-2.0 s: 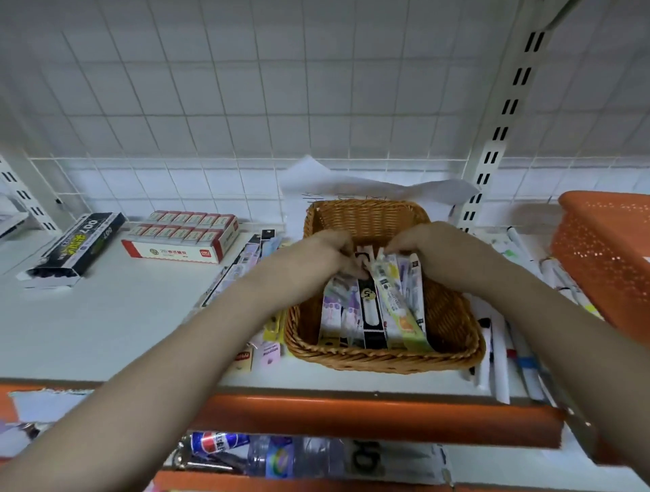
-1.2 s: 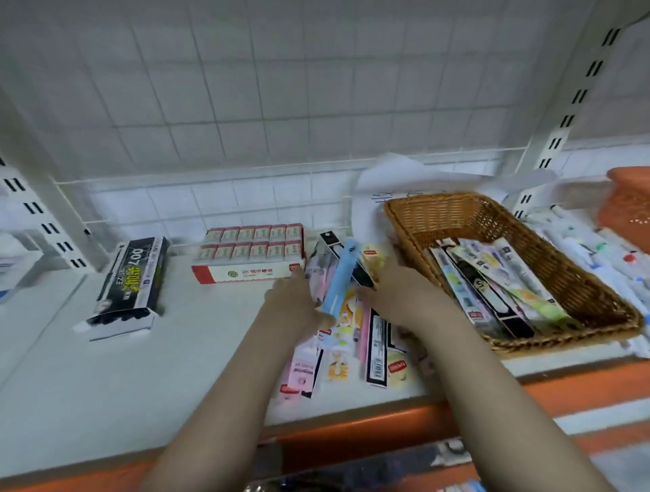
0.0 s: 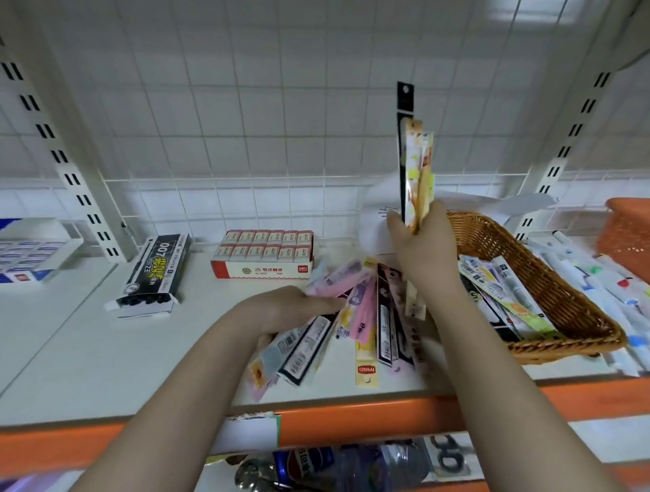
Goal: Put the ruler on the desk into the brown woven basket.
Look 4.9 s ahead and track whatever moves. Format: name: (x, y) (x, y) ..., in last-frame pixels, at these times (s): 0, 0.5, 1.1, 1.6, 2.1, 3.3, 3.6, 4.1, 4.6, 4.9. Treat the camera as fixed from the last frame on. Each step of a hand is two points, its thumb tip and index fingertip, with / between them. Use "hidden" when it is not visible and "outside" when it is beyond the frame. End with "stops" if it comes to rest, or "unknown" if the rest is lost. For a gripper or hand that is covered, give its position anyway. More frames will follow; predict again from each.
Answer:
bunch of packaged rulers (pink, blue, black): (305, 330) (312, 332) (322, 296) (291, 240) (432, 232) (496, 229) (474, 223) (489, 209) (478, 217) (460, 230)
bunch of packaged rulers (yellow, white, black): (416, 198) (363, 292) (367, 243) (398, 253) (492, 210) (545, 197) (559, 187) (556, 187) (562, 185) (529, 215)
left hand: (349, 303)/(320, 323) (341, 312)/(348, 318) (357, 239)/(369, 272) (327, 229)/(325, 236) (465, 204)/(456, 233) (514, 240)/(490, 235) (479, 230)/(471, 230) (490, 215)/(473, 217) (475, 202)/(458, 228) (449, 195)/(449, 211)
right hand: (392, 207)/(407, 210) (327, 281)/(339, 297) (342, 262)/(350, 258) (382, 244)/(382, 248) (466, 183)/(444, 198) (495, 193)/(475, 211) (512, 180)/(506, 179) (505, 179)/(492, 183) (522, 162)/(488, 180) (511, 221)/(477, 208)

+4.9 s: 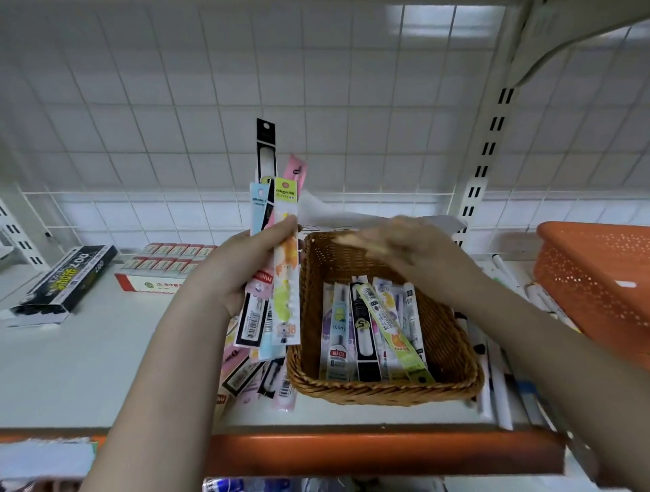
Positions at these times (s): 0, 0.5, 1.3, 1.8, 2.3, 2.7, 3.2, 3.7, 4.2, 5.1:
bunch of packaged rulers (pink, blue, black): (272, 259) (316, 249) (306, 253) (298, 265) (286, 265) (306, 266) (302, 278) (313, 269) (299, 264) (303, 281)
bunch of packaged rulers (yellow, white, black): (371, 243) (371, 327) stops
left hand: (300, 218)/(303, 235) (367, 264)/(333, 264) (344, 244)/(329, 259) (321, 236)/(312, 257) (316, 227)/(318, 239) (330, 221)/(344, 237) (308, 231)/(323, 241) (351, 246)/(358, 246) (332, 243)/(332, 236) (316, 239)/(333, 243)
right hand: (368, 248)/(351, 231) (340, 228)/(352, 256) (373, 200)/(371, 217) (411, 322)/(358, 315) (383, 240)/(384, 250) (319, 287)/(319, 278) (423, 303)/(382, 303) (343, 289)/(340, 277) (392, 250)/(389, 238) (389, 334)/(388, 322)

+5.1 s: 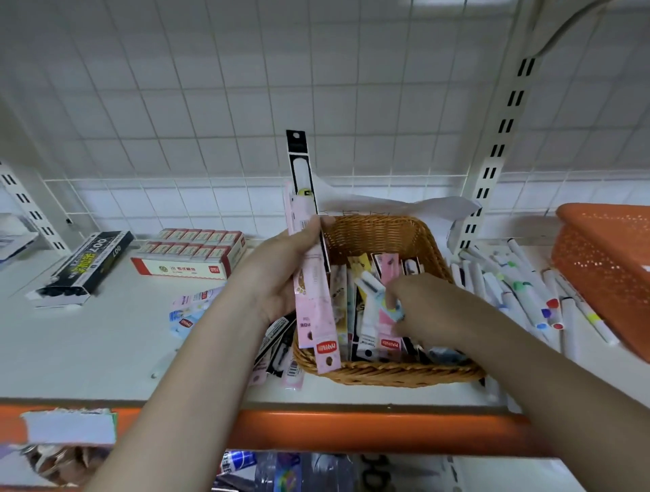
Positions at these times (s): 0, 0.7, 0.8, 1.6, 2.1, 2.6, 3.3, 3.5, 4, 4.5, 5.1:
bunch of packaged rulers (pink, blue, black): (310, 264) (337, 253) (332, 252) (334, 232) (335, 271) (369, 299) (386, 313) stops
bunch of packaged rulers (yellow, pink, cartoon prints): (195, 314) (195, 314) (195, 314) (195, 314) (195, 314) (195, 314) (237, 321) (236, 306) (247, 300) (175, 287) (194, 268)
left hand: (322, 221)/(340, 225) (349, 221)/(366, 232) (344, 217)/(362, 228) (378, 237)/(383, 219) (337, 193)/(363, 197) (392, 270)/(359, 268) (257, 323)/(241, 280) (221, 316)/(221, 284) (239, 321)/(218, 292) (203, 284)/(201, 286) (249, 228)/(254, 232)
right hand: (397, 317)/(397, 306) (361, 292)/(345, 282) (383, 269)/(371, 270) (373, 231)/(357, 227) (336, 254)/(335, 261) (409, 292)/(428, 298) (238, 275)/(261, 275) (247, 308)/(282, 299) (271, 327)/(309, 296) (274, 305)/(294, 297) (191, 272)/(216, 280)

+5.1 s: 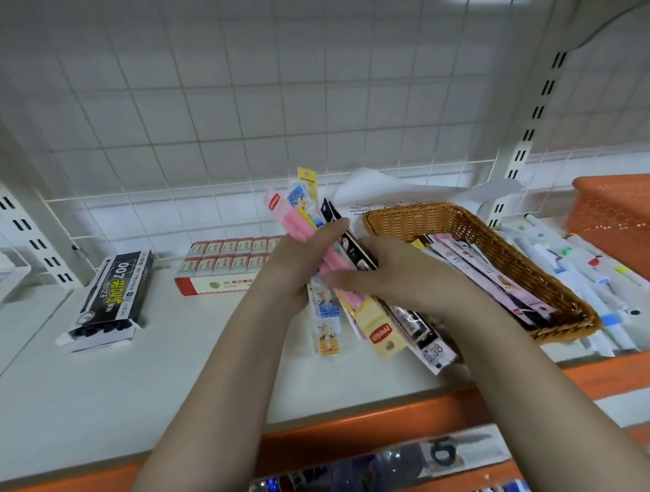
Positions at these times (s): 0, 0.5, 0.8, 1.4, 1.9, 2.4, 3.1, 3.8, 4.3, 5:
bunch of packaged rulers (yellow, pink, cartoon prints): (340, 269) (472, 234) (428, 240) (403, 235) (436, 213) (481, 217) (445, 238) (478, 233) (470, 229) (452, 243)
left hand: (350, 225)/(346, 229) (436, 195)/(431, 204) (418, 216)/(406, 217) (404, 217)/(390, 214) (445, 202)/(424, 206) (491, 209)/(465, 194) (427, 186)/(429, 207) (467, 208)/(461, 210) (452, 205)/(450, 200) (436, 209)/(431, 211)
right hand: (320, 275)/(338, 281) (454, 200)/(448, 210) (470, 187)/(471, 193) (482, 233)/(482, 247) (489, 191)/(518, 206) (484, 178)/(473, 181) (511, 278)/(479, 292) (483, 203)/(510, 213) (513, 181)/(518, 188) (515, 272)/(478, 284)

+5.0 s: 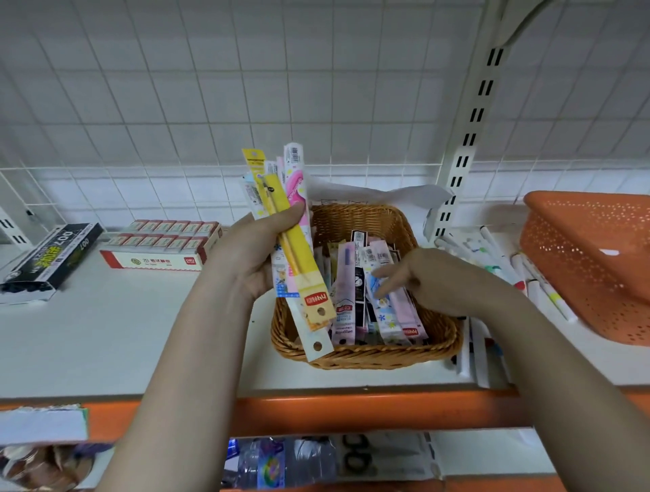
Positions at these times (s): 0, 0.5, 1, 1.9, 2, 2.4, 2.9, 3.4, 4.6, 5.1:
bunch of packaged rulers (yellow, pink, cartoon prints): (292, 243) (314, 245) (290, 249) (309, 260) (302, 259) (314, 243) (304, 248) (283, 236) (312, 244) (306, 252)
left hand: (308, 208)/(309, 210) (342, 219)/(347, 214) (294, 197)/(308, 204) (310, 227)/(319, 221) (315, 215)/(318, 219) (351, 209)/(348, 208) (336, 205)/(329, 211) (322, 207)/(308, 204) (316, 191)/(328, 191) (334, 176)/(343, 192)
right hand: (408, 284)/(365, 292) (352, 201)/(361, 211) (375, 265)/(400, 274) (337, 238)/(331, 229) (344, 237)/(339, 228) (352, 228)/(352, 223) (350, 247)/(362, 256) (377, 253)/(410, 298) (317, 226)/(320, 237) (355, 243)/(353, 247)

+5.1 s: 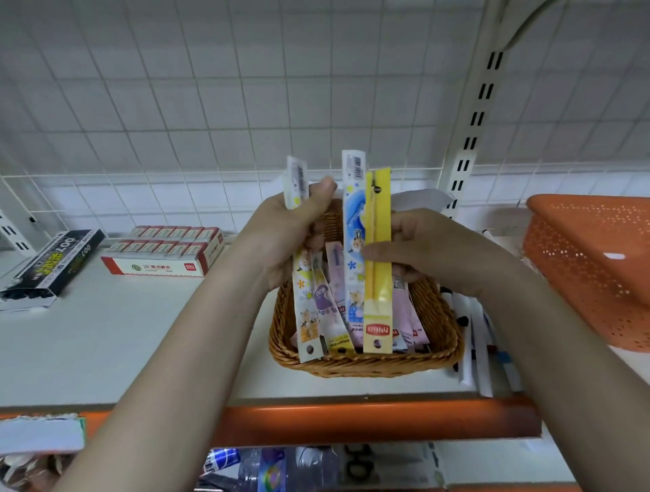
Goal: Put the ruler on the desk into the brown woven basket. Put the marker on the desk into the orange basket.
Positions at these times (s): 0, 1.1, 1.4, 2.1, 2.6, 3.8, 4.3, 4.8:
bunch of packaged rulers (yellow, pink, cartoon prints): (305, 259) (312, 257) (320, 259) (354, 298) (355, 302) (354, 303) (367, 302) (367, 302)
left hand: (332, 182)/(342, 198) (308, 183)/(330, 183) (302, 179)/(325, 174) (370, 240)/(348, 253) (336, 242)/(325, 256) (314, 328)/(340, 266) (373, 258)/(387, 233) (504, 301)/(462, 276)
right hand: (354, 249)/(352, 253) (352, 237)/(361, 237) (355, 243)/(365, 250) (379, 263)/(401, 276) (343, 236)/(368, 248) (365, 321)/(376, 297) (496, 261)/(507, 269) (541, 311)/(543, 291)

